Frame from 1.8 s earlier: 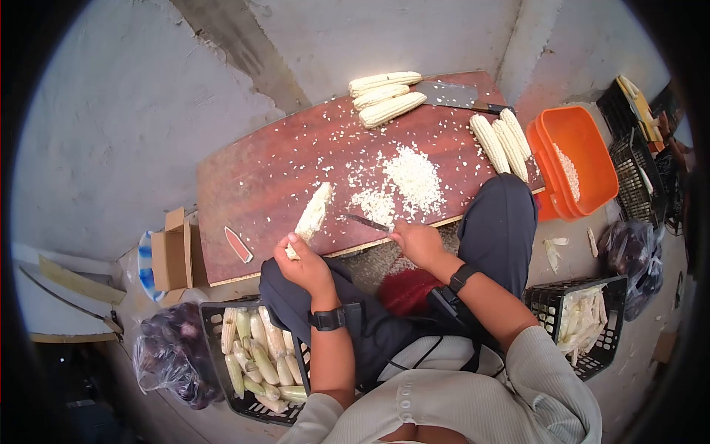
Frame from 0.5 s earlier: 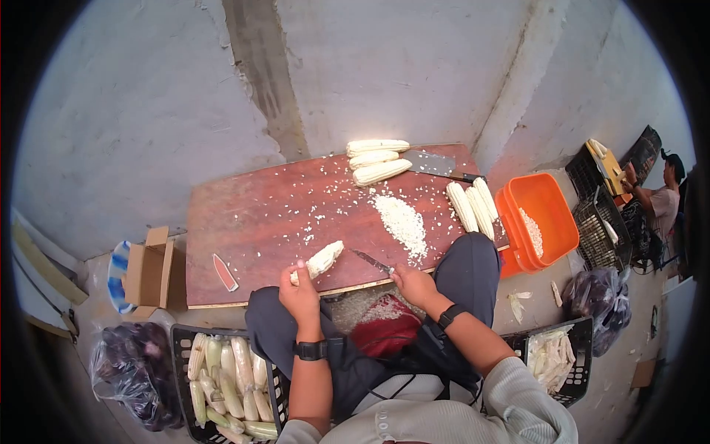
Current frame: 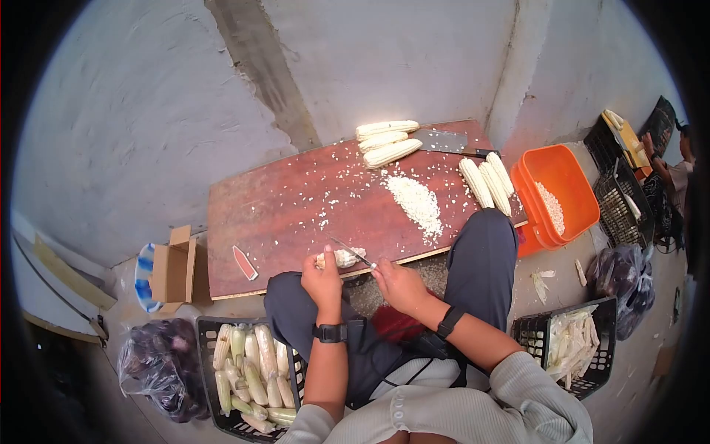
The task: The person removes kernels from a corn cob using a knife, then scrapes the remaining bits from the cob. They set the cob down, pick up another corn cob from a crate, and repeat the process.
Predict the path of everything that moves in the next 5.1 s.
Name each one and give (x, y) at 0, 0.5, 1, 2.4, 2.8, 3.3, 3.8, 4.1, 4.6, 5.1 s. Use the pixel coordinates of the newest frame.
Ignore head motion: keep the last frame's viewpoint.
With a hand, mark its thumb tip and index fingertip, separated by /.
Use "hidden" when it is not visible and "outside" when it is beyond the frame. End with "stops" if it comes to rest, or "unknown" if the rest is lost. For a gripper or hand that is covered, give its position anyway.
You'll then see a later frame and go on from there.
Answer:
shaved white corn cob: (339, 259) (342, 254) (347, 254) (350, 256) (344, 252) (341, 250) (345, 254) (342, 253) (340, 244) (343, 256)
small paring knife: (356, 255) (352, 247) (351, 254) (358, 249) (353, 260) (344, 251) (351, 240) (353, 254) (344, 245) (350, 251)
left hand: (327, 249)/(324, 258) (340, 250)/(327, 259) (346, 250)/(336, 255) (342, 249)/(332, 259) (339, 245)/(326, 255) (338, 247)/(326, 254) (348, 251)/(334, 259) (342, 248)/(328, 260) stops
right hand: (376, 274)/(384, 270) (375, 272)/(383, 270) (375, 273)/(381, 273) (375, 264)/(380, 263) (370, 277)/(379, 275) (370, 268)/(373, 266) (365, 258)/(368, 268) (373, 271)/(380, 271) (367, 261)/(371, 259) (365, 268)/(373, 270)

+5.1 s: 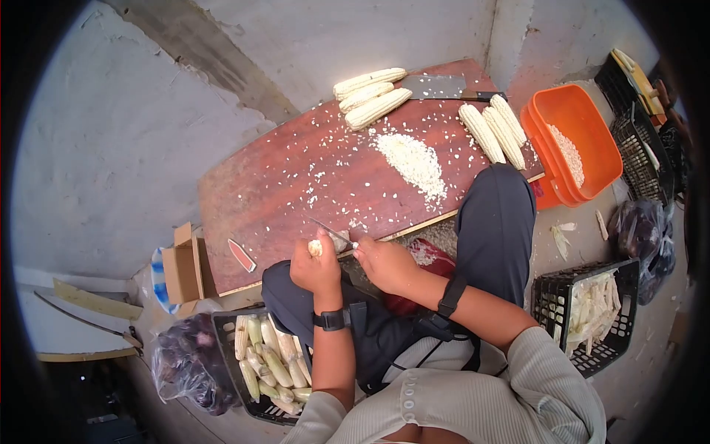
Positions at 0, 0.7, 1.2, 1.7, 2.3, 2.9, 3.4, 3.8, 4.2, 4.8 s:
small paring knife: (337, 235) (341, 226) (340, 243) (353, 228) (341, 224) (330, 247) (355, 228) (334, 242) (329, 229) (337, 237)
left hand: (322, 231)/(314, 246) (330, 228)/(324, 241) (316, 230)/(313, 244) (311, 231)/(309, 245) (315, 226)/(313, 239) (304, 231)/(307, 245) (311, 240)/(310, 253) (310, 229)/(304, 239) (314, 223)/(309, 235) (312, 233)/(308, 247)
right hand: (357, 254)/(367, 252) (362, 243)/(366, 238) (359, 262)/(371, 258) (368, 242)/(377, 242) (364, 240)/(368, 239) (356, 265)/(360, 264) (373, 245)/(381, 243) (352, 261)/(363, 260) (353, 246)/(360, 246) (359, 254)/(368, 252)

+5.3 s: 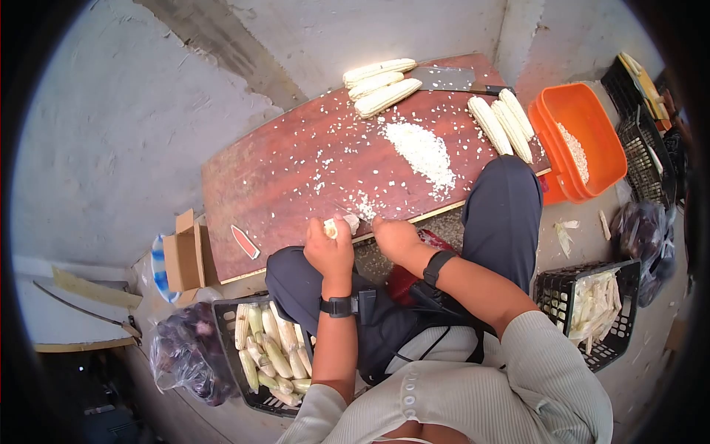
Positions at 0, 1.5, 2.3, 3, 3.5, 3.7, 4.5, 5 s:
small paring knife: (358, 216) (350, 213) (353, 206) (339, 221) (354, 201) (341, 225) (338, 226) (333, 223)
left hand: (334, 216)/(326, 230) (315, 218)/(312, 232) (321, 221)/(318, 233) (328, 214)/(323, 226) (315, 217)/(314, 229) (323, 216)/(320, 227) (328, 220)/(322, 233) (320, 215)/(317, 229)
right hand: (379, 233)/(383, 228) (371, 234)/(380, 233) (369, 223)/(375, 220) (369, 236)/(373, 235) (371, 226)/(381, 224) (361, 245)/(372, 244) (361, 246)/(369, 245) (360, 237)/(365, 236)

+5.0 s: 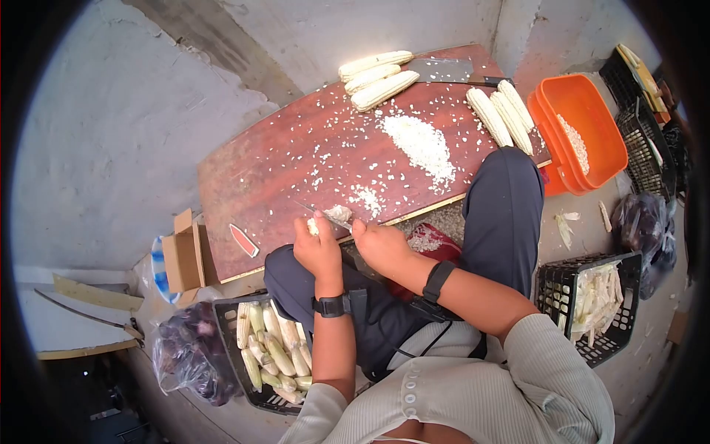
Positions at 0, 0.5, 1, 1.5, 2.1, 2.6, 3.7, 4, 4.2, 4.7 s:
shaved white corn cob: (331, 218) (332, 223) (343, 222) (336, 219) (335, 212) (332, 200) (322, 202) (309, 204) (298, 211) (297, 209)
small paring knife: (332, 219) (367, 204) (361, 206) (345, 214) (377, 189) (346, 217) (378, 183) (368, 202) (350, 233) (398, 145)
left hand: (318, 212)/(316, 225) (314, 218)/(313, 231) (331, 217)/(327, 228) (319, 214)/(318, 226) (317, 222)/(317, 224) (324, 223)/(321, 219) (329, 233)/(316, 221) (318, 229)/(302, 228) (308, 225)/(293, 231) (302, 224)/(290, 228)
right hand: (359, 233)/(364, 232) (381, 224)/(389, 222) (378, 226)/(380, 221) (369, 237)/(380, 236) (383, 211)/(390, 224) (364, 230)/(379, 230) (395, 202)/(407, 207) (388, 221)/(401, 223) (373, 238)/(382, 233) (414, 164)/(423, 167)

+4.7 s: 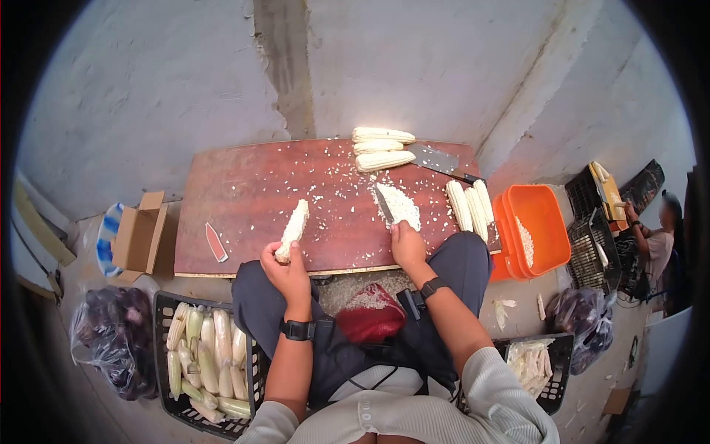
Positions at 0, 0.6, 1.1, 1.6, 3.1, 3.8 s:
shaved white corn cob: (293, 230) (307, 223) (321, 226) (317, 234) (316, 240) hidden
small paring knife: (385, 208) (342, 213) (358, 254) (357, 260) (379, 242) (391, 233)
left hand: (293, 244)/(279, 244) (305, 245)/(287, 242) (314, 252)/(297, 244) (317, 252)/(295, 243) (298, 236)/(304, 237) (527, 293)/(524, 275)
right hand: (394, 226)/(399, 231) (352, 226)/(360, 227) (378, 259)/(388, 259) (382, 265)/(391, 264) (387, 258)/(387, 263) (396, 254)/(396, 255)

